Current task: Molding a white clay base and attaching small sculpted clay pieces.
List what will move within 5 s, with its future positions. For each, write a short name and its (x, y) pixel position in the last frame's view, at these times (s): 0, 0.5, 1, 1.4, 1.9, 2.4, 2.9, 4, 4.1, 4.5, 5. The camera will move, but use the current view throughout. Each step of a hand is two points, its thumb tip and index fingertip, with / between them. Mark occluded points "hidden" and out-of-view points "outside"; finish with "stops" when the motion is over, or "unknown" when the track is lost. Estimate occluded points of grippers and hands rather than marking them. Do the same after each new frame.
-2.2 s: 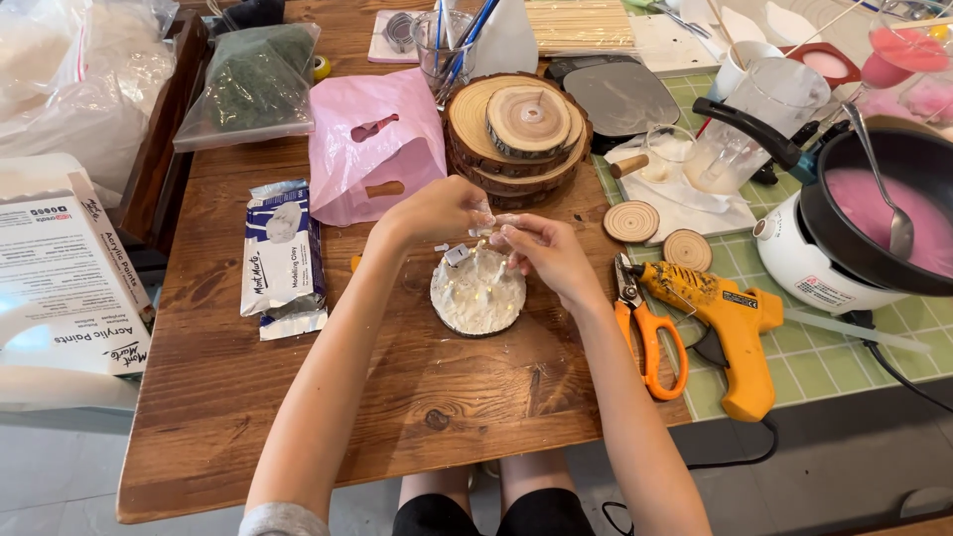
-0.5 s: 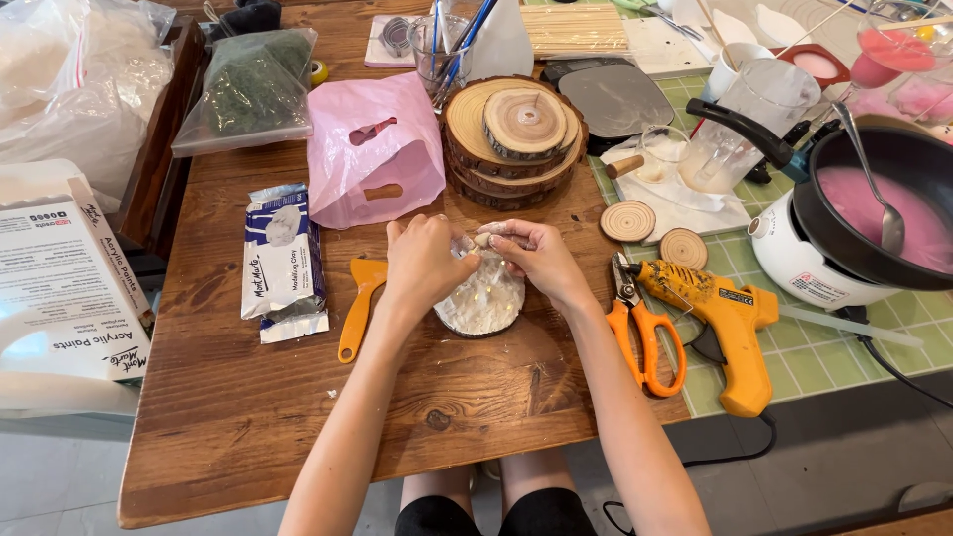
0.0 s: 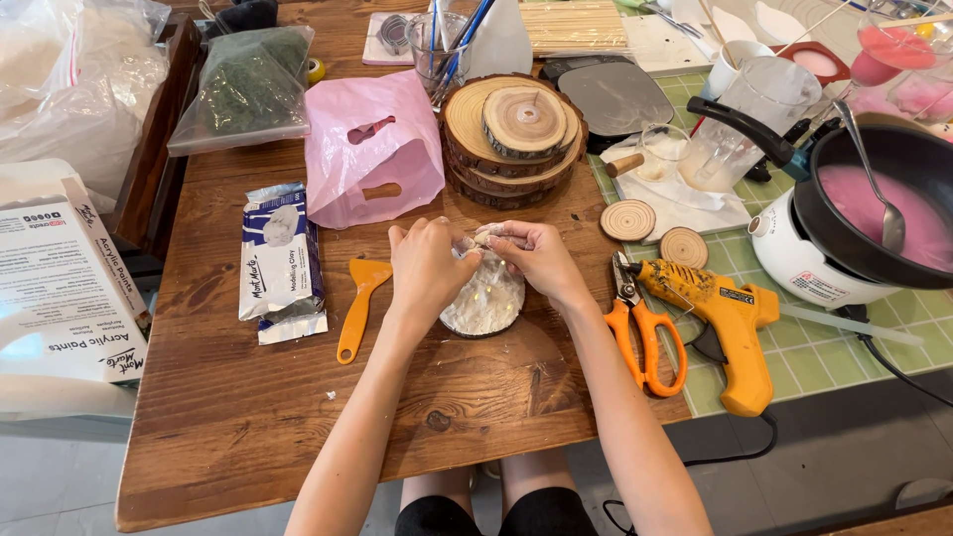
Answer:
left hand: (478, 255)/(458, 242) (475, 254)/(460, 245) (477, 256)/(458, 247) (476, 256)/(460, 249) (476, 255)/(465, 247) (476, 255)/(465, 245) (475, 255)/(463, 243) (475, 258)/(463, 243) (469, 256)/(460, 245) (466, 239)/(454, 240) (472, 237)/(461, 240)

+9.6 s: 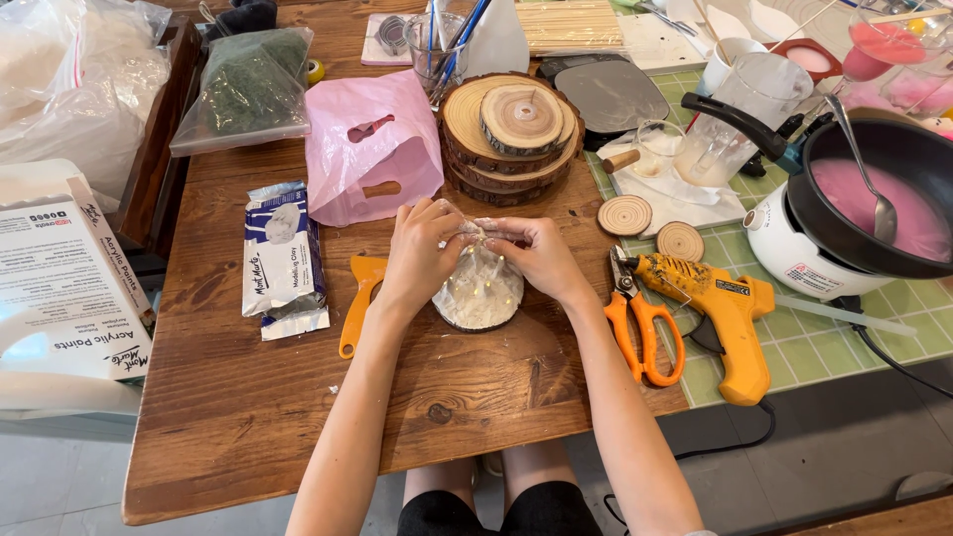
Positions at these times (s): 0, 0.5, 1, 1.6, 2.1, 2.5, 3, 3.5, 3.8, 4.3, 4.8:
small sculpted white clay piece: (476, 231) (482, 234) (482, 236) (478, 237) (475, 235) (483, 234) (480, 236) (482, 236) (482, 237) (477, 238) (497, 273)
left hand: (462, 238)/(465, 227) (464, 241)/(465, 228) (464, 239)/(466, 231) (462, 237)/(467, 220) (461, 239)/(459, 226) (478, 261)/(460, 241) (474, 255)/(463, 222) (463, 246)/(465, 236) (454, 245)/(456, 233) (463, 246)/(441, 233) (415, 259)/(418, 229)
right hand: (487, 245)/(478, 222) (497, 236)/(490, 236) (490, 245)/(485, 247) (494, 245)/(483, 238) (494, 239)/(482, 230) (491, 237)/(480, 225) (491, 239)/(481, 226) (490, 240)/(481, 228) (495, 235)/(481, 223) (500, 227)/(486, 225) (515, 234)/(500, 223)

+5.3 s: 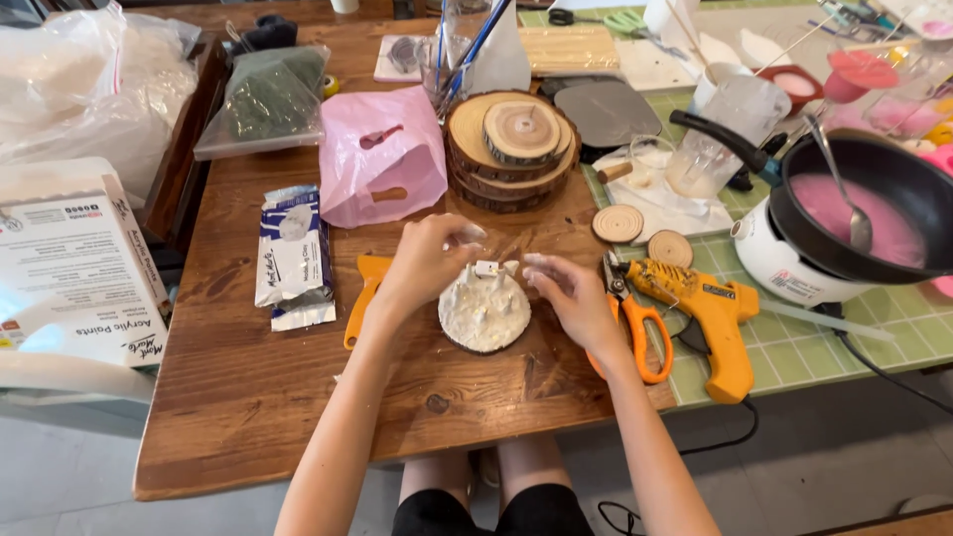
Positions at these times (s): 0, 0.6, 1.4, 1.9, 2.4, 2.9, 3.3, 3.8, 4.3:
left hand: (477, 249)/(480, 232) (495, 275)/(489, 256) (502, 278)/(489, 258) (506, 272)/(501, 265) (505, 268)/(503, 270) (508, 283)/(501, 264) (508, 277)/(494, 261) (507, 281)/(499, 258) (513, 264)/(500, 254)

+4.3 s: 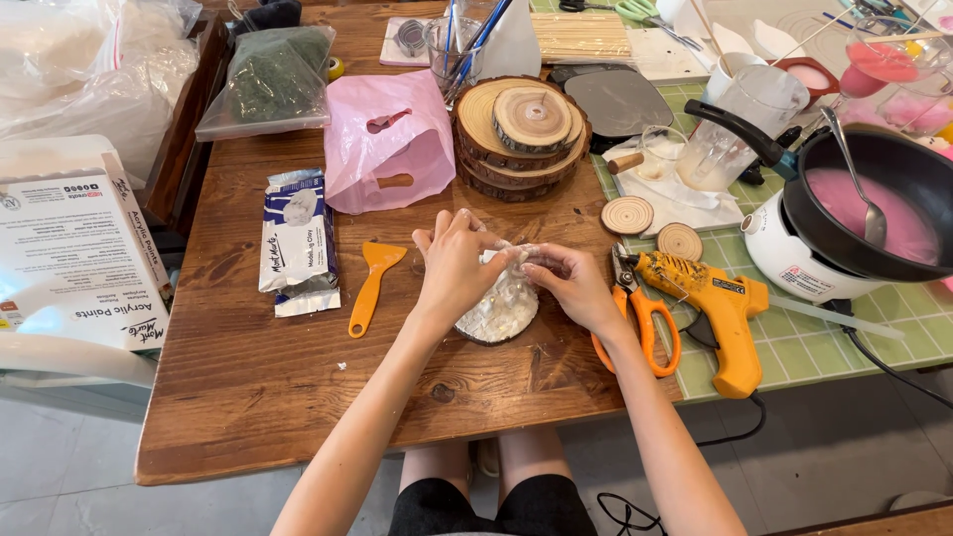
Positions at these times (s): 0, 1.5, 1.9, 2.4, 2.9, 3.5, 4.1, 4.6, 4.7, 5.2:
left hand: (515, 257)/(502, 247) (498, 249)/(494, 245) (511, 263)/(505, 245) (519, 266)/(512, 257) (514, 271)/(502, 270) (512, 261)/(519, 259) (515, 268)/(522, 268) (511, 262)/(497, 252) stops
right hand: (525, 270)/(517, 256) (550, 255)/(547, 256) (543, 258)/(529, 244) (536, 264)/(526, 258) (534, 263)/(526, 261) (534, 261)/(524, 257) (532, 264)/(522, 254) (526, 268)/(520, 256) stops

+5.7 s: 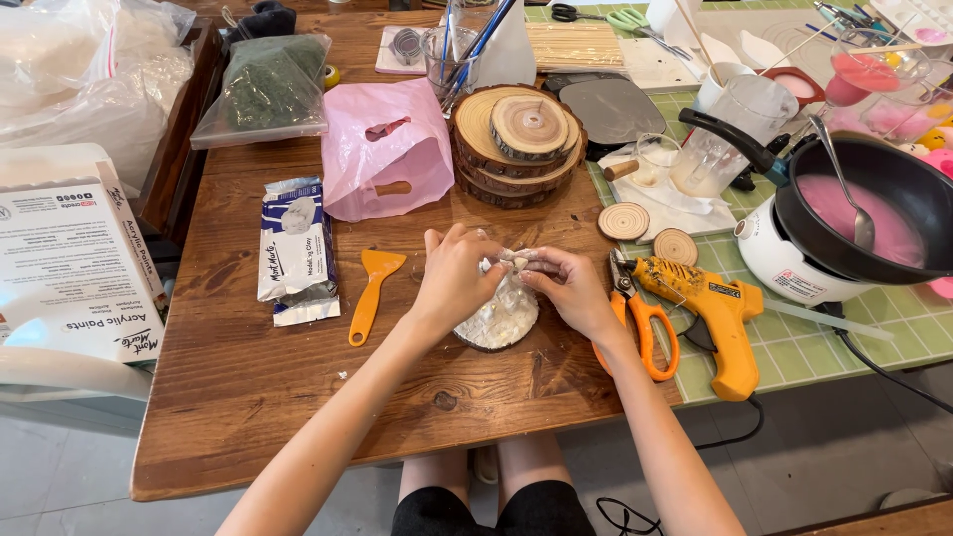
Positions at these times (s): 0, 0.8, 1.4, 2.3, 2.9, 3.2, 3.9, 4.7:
left hand: (506, 268)/(500, 254) (504, 268)/(496, 255) (506, 276)/(496, 263) (504, 277)/(495, 261) (499, 275)/(497, 255) (507, 276)/(502, 257) (497, 270)/(499, 252) (473, 335)/(439, 265)
right hand: (523, 278)/(516, 259) (531, 269)/(520, 255) (530, 267)/(522, 260) (526, 268)/(517, 263) (530, 263)/(518, 254) (530, 264)/(520, 263) (535, 256)/(521, 263) (550, 276)/(542, 256)

